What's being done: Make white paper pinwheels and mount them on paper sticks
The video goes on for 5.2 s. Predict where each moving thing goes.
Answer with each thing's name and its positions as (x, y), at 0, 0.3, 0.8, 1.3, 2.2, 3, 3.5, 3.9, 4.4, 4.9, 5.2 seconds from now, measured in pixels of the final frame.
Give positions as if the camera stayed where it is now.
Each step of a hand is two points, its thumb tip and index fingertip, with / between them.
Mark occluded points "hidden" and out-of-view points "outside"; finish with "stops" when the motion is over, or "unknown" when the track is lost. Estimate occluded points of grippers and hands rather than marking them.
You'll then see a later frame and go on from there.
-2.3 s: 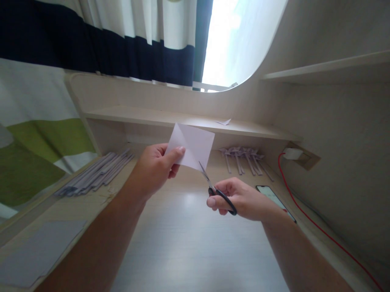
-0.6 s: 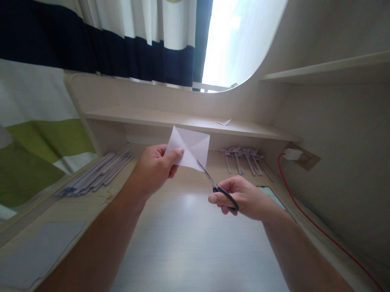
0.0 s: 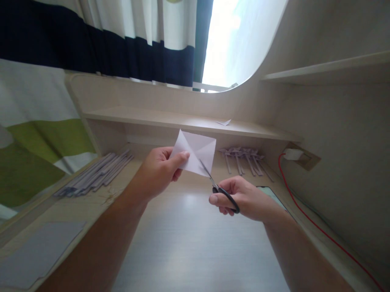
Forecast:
white paper square: (195, 152) (195, 152) (197, 152) (197, 153) (197, 153) (189, 146) (204, 181) (203, 184) (211, 161) (184, 140) (187, 142)
black-handled scissors: (218, 188) (218, 188) (218, 187) (218, 186) (219, 185) (223, 187) (244, 162) (232, 169) (242, 163) (219, 182) (217, 190)
left hand: (191, 152)/(179, 171) (191, 152)/(179, 171) (192, 154)/(180, 172) (193, 154)/(182, 172) (193, 154)/(181, 172) (186, 148)/(176, 164) (203, 178)/(196, 186) (202, 169)/(195, 175) (206, 163)/(200, 176) (178, 142)/(172, 157) (180, 144)/(174, 160)
right hand: (205, 204)/(221, 210) (206, 202)/(222, 209) (206, 200)/(223, 209) (207, 198)/(222, 207) (208, 197)/(223, 206) (214, 203)/(228, 208) (226, 169)/(226, 171) (216, 180)/(221, 183) (221, 169)/(226, 174) (211, 191)/(211, 199) (208, 203)/(212, 208)

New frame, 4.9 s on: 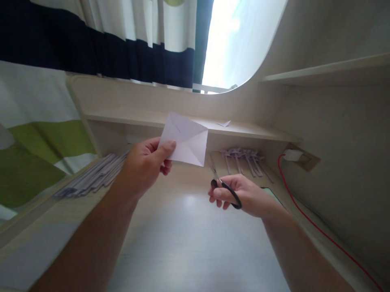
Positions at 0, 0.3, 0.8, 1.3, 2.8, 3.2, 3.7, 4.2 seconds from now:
white paper square: (184, 140) (187, 142) (190, 145) (189, 145) (197, 151) stops
black-handled scissors: (219, 182) (217, 190) (217, 190) (218, 189) (219, 185) stops
left hand: (178, 143)/(172, 157) (180, 144)/(174, 161) (184, 146)/(177, 163) (184, 147)/(176, 163) (193, 152)/(184, 168) stops
right hand: (211, 191)/(211, 199) (208, 203)/(212, 209) (207, 206)/(215, 210) (207, 205)/(219, 212) (207, 197)/(219, 208) (207, 196)/(219, 205) stops

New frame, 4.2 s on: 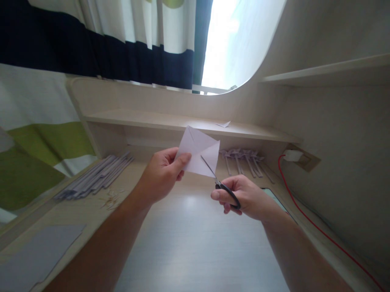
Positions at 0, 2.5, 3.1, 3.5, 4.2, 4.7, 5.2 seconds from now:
white paper square: (199, 152) hidden hidden (181, 284) outside hidden hidden
black-handled scissors: (219, 185) (223, 247) (220, 251) (221, 271) outside stops
right hand: (208, 196)/(221, 206) (225, 260)/(228, 243) (224, 263)/(226, 245) (222, 280)/(223, 260) unknown

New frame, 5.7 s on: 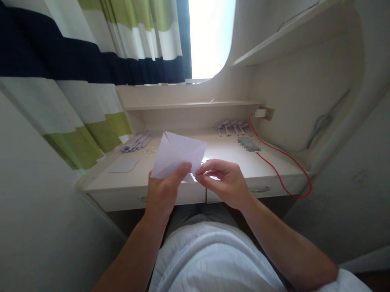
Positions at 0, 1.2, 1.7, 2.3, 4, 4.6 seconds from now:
white paper square: (179, 157) (178, 156) (178, 156) (180, 158) (176, 166) (175, 166)
black-handled scissors: hidden hidden hidden hidden (206, 162) (212, 168)
left hand: (190, 162)/(186, 162) (190, 158)/(185, 163) (190, 159)/(185, 163) (189, 161)/(186, 165) (180, 165)/(179, 165) (182, 164)/(180, 162)
right hand: (196, 178)/(197, 176) (198, 176)/(198, 176) (198, 176)/(199, 174) (198, 174)/(203, 167) (206, 162)/(207, 159) (213, 168)/(215, 165)

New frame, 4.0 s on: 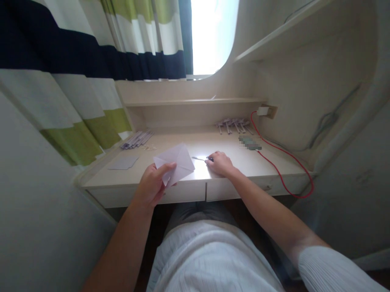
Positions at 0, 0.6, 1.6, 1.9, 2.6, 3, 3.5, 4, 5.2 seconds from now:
black-handled scissors: (206, 160) (212, 166) (222, 186) (223, 195) (221, 196) (220, 197) (220, 196) (219, 196) (223, 188)
right hand: (206, 160)/(208, 157) (214, 166)/(216, 163) (219, 197)/(225, 196) (216, 207)/(228, 203) (213, 208)/(224, 204) (213, 211)/(225, 206) (212, 207)/(224, 205) (211, 209)/(225, 206) (217, 199)/(228, 197)

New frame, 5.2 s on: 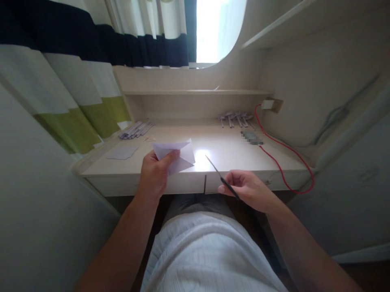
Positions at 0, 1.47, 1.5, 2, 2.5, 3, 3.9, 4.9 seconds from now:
white paper square: (176, 156) (189, 174) (188, 173) (196, 159) (193, 162) (192, 158) stops
black-handled scissors: (223, 180) (221, 156) stops
left hand: (183, 151)/(178, 149) (195, 166)/(192, 162) (194, 161)/(190, 156) (197, 160)/(196, 164) (197, 161)/(196, 165) (201, 162)/(199, 161) (201, 162)/(198, 161) (202, 164)/(199, 164)
right hand: (216, 191)/(228, 189) (211, 180)/(208, 183) (211, 178)/(208, 181) (213, 173)/(209, 174) (213, 175)/(210, 174) (213, 172)/(213, 169) (215, 175)/(214, 174) (214, 173)/(214, 171)

